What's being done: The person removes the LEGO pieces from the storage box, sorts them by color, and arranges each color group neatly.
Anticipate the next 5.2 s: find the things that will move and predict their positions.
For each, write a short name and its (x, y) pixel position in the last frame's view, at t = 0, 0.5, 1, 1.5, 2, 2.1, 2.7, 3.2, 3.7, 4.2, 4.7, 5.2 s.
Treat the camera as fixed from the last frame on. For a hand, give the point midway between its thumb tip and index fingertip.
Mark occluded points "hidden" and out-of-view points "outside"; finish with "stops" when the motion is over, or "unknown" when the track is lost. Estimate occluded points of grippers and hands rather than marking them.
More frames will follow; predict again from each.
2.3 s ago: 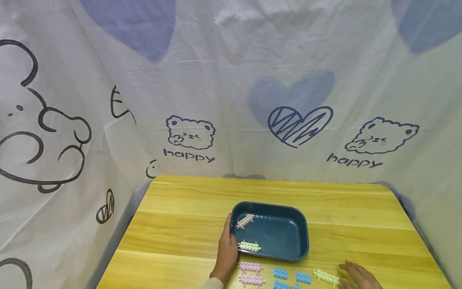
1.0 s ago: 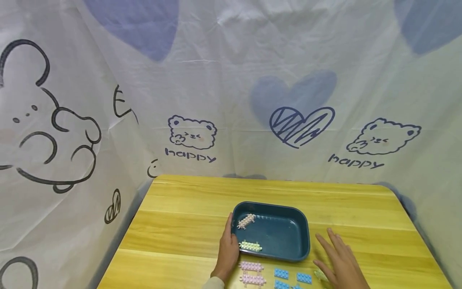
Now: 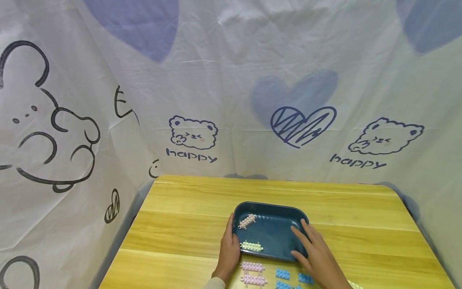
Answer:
right hand: (286, 234) (271, 232) (264, 233) (261, 232) (257, 233) (257, 233) (256, 237) (253, 240) (251, 242) (253, 240) (257, 238) (249, 237)

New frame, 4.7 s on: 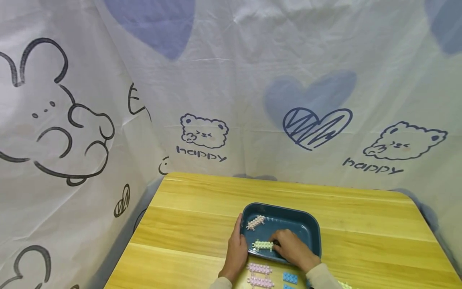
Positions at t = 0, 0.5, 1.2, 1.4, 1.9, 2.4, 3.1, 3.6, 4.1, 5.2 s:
long light green brick with pegs: (263, 245) (262, 244) (262, 243) (264, 241) (266, 238) (268, 239) (268, 239) (271, 237) (273, 237) (321, 266)
right hand: (265, 240) (257, 238) (259, 236) (260, 234) (262, 232) (264, 232) (265, 233) (267, 231) (272, 231) (318, 261)

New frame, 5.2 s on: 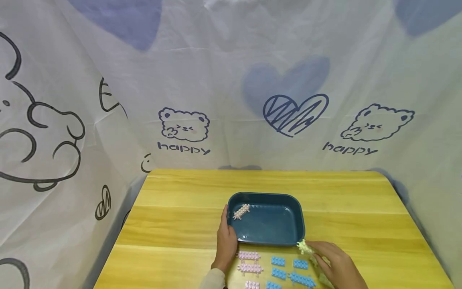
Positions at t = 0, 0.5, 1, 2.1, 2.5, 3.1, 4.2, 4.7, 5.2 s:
long light green brick with pegs: (305, 248) (329, 264) (348, 283) (335, 279) (335, 278) (333, 277) hidden hidden hidden
right hand: (303, 244) (329, 263) (343, 278) (329, 272) (329, 273) (325, 261) (314, 245) (294, 232) (274, 222)

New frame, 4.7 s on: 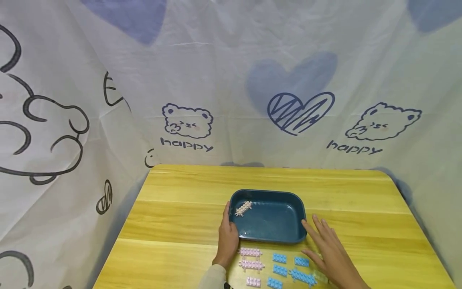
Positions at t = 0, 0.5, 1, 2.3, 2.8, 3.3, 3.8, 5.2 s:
right hand: (296, 231) (277, 221) (263, 217) (244, 212) (241, 213) stops

